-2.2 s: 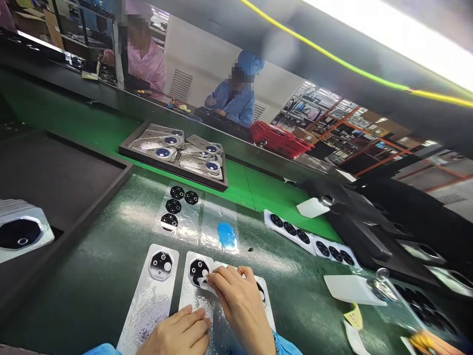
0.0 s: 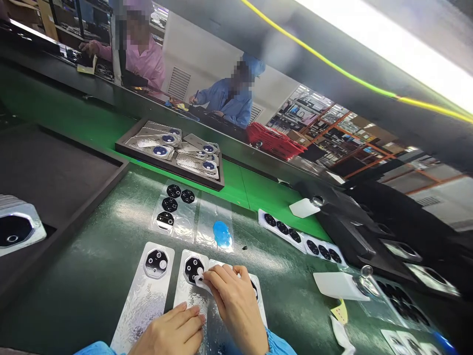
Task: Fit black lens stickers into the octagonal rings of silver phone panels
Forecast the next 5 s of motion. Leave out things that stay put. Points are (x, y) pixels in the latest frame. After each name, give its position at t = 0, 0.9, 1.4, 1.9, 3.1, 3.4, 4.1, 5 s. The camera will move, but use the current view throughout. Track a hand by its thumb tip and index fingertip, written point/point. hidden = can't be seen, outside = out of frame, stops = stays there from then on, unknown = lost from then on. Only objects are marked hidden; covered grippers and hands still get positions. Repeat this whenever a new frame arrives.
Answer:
right hand: (212, 273)/(204, 283) (212, 272)/(204, 281) (211, 271)/(204, 282) (211, 272)/(204, 284) (209, 273)/(204, 284) (209, 273)/(204, 283) (209, 272)/(204, 282) (205, 263)/(200, 273)

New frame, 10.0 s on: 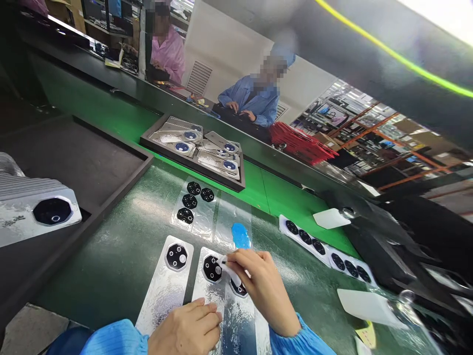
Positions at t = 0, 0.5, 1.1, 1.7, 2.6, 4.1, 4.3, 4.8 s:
black tool with white wipe: (228, 267) (205, 277) (183, 266) (183, 267) (183, 268) (201, 275) (198, 278) (200, 279)
left hand: (221, 330)/(223, 329) (215, 336)/(212, 334) (182, 316)/(190, 306) (183, 318)/(190, 309) (180, 316)/(190, 311) (187, 318)/(191, 308) stops
right hand: (227, 259)/(225, 267) (209, 267)/(205, 275) (187, 258)/(186, 269) (186, 260)/(185, 269) (187, 259)/(184, 270) (209, 271)/(203, 275) (208, 276)/(199, 277) (210, 275)/(198, 276)

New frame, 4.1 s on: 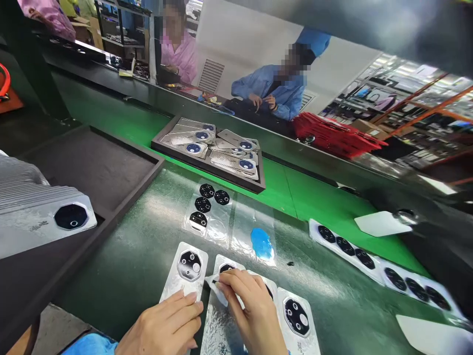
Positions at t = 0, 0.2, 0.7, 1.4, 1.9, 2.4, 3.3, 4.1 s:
black tool with white wipe: (215, 285) (212, 289) (214, 290) (211, 278) (211, 278) (210, 264) (191, 258) (191, 259)
silver phone back panel: (178, 301) (178, 301) (178, 301) (179, 302) (161, 293) (163, 294) (171, 297) (170, 299)
left hand: (200, 333)/(205, 321) (201, 333)/(203, 321) (200, 332)/(204, 322) (210, 354)/(205, 321) (158, 328)/(175, 339) (168, 329)/(183, 333) (189, 328)/(200, 321) (191, 328)/(199, 322)
right hand: (224, 282)/(218, 286) (224, 287)/(214, 287) (225, 287)/(212, 287) (220, 277)/(213, 281) (221, 278)/(215, 285) (218, 259)/(214, 269) (192, 249)/(196, 262) (192, 253)/(194, 262)

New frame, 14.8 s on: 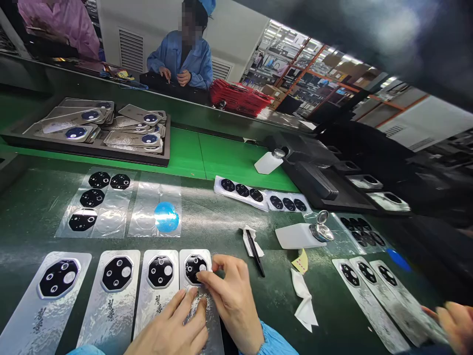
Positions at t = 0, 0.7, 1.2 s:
left hand: (205, 333)/(201, 321) (200, 329)/(208, 318) (192, 331)/(208, 318)

